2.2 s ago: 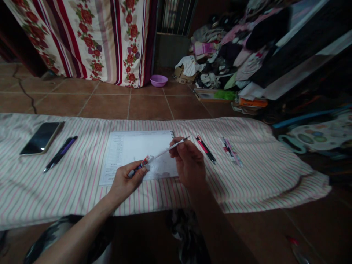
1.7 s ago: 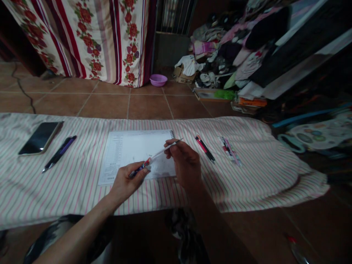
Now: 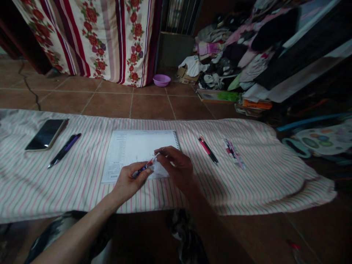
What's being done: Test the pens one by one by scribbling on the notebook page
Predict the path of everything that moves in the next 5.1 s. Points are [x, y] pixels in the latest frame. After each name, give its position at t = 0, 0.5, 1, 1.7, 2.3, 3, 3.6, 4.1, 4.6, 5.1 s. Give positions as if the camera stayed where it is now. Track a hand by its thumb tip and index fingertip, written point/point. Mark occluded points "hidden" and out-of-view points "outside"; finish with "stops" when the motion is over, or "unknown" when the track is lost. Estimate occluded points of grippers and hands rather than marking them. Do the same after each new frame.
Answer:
blue pen with red grip: [142, 169] [142, 168] [141, 167] [136, 164] [131, 167] [135, 166] stops
left hand: [150, 171]/[152, 166] [149, 170]/[152, 164] [148, 169]/[151, 162] [142, 167]/[143, 159] [136, 170]/[137, 164] [140, 167]/[142, 163] stops
right hand: [159, 157]/[155, 155] [155, 159]/[150, 157] [153, 160]/[148, 154] [158, 154]/[155, 152] [155, 155]/[153, 156] [156, 150]/[154, 149] [160, 146]/[158, 145] [154, 151]/[152, 148] [151, 153]/[150, 151] [150, 155]/[149, 152]

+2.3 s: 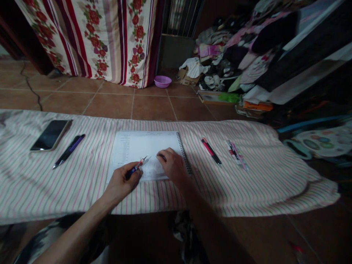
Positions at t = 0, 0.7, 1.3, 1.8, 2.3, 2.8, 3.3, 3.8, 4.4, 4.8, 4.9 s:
right hand: [159, 156]/[157, 157] [161, 152]/[158, 150] [164, 147]/[162, 146] [159, 152]/[157, 149] [156, 155]/[155, 152] [155, 156]/[154, 153] [153, 158]/[151, 155] [152, 159]/[149, 156] [151, 159]/[151, 153] [150, 159]/[150, 155] [150, 160]/[150, 157]

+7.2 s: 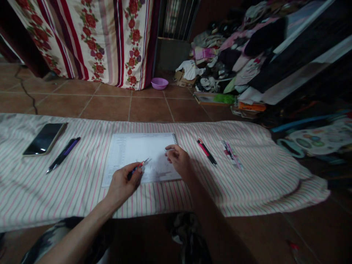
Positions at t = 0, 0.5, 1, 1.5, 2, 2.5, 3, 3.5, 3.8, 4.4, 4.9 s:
small silver pen tip cone: [167, 152] [164, 150] [157, 153] [153, 156] [152, 157] [151, 158] [151, 158] [150, 159] stops
right hand: [167, 152]/[166, 150] [164, 151]/[163, 147] [158, 154]/[157, 151] [154, 156]/[153, 153] [153, 158]/[151, 154] [152, 159]/[151, 155] [152, 159]/[151, 154] [150, 162]/[149, 157] stops

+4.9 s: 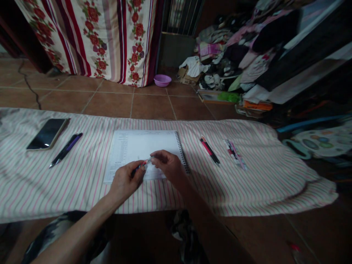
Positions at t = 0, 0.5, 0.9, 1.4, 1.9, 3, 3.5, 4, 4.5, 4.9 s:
right hand: [152, 160]/[151, 157] [152, 160]/[151, 157] [151, 159]/[151, 158] [152, 161]/[150, 157] [152, 160]/[150, 158] [150, 160]/[151, 163] [149, 160]/[152, 165] [149, 158]/[156, 169] [158, 152]/[152, 154] [155, 162]/[150, 158]

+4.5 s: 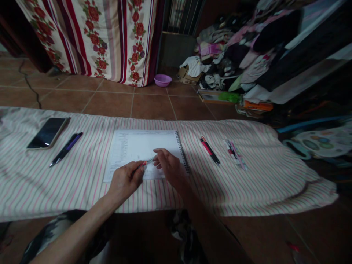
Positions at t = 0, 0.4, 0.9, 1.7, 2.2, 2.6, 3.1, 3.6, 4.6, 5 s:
blue pen with red grip: [140, 166] [140, 167] [140, 168] [140, 168] [140, 168] [141, 169] [140, 160] [140, 153] [137, 154] [133, 156]
left hand: [143, 168]/[146, 163] [143, 168]/[145, 163] [143, 169]/[146, 164] [145, 170]/[146, 165] [141, 173]/[146, 165] [143, 176]/[148, 166] [146, 164]/[151, 160] [151, 160]/[155, 156] [148, 155]/[147, 160] [138, 156]/[141, 159]
right hand: [158, 152]/[152, 154] [155, 161]/[150, 157] [153, 162]/[150, 161] [150, 162]/[151, 167] [150, 160]/[152, 174] [150, 159]/[157, 177] [154, 156]/[153, 170] [156, 158]/[153, 166] [154, 161]/[154, 164] [152, 161]/[152, 159]

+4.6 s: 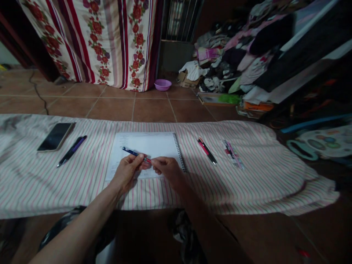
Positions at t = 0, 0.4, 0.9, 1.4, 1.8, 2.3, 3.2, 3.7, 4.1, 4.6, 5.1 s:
blue pen with red grip: [136, 154] [133, 156] stops
left hand: [146, 154]/[146, 159] [137, 156]/[139, 158] [139, 156]/[139, 158] [133, 156]/[136, 157] [135, 158]/[137, 159] stops
right hand: [152, 160]/[152, 163] [150, 160]/[150, 159] [149, 156]/[150, 168] [149, 159]/[149, 152] [149, 158]/[148, 164] [150, 160]/[148, 157] [150, 159]/[148, 156] [151, 157]/[150, 162] [150, 159]/[148, 156] [149, 157]/[148, 161] [151, 158]/[148, 158]

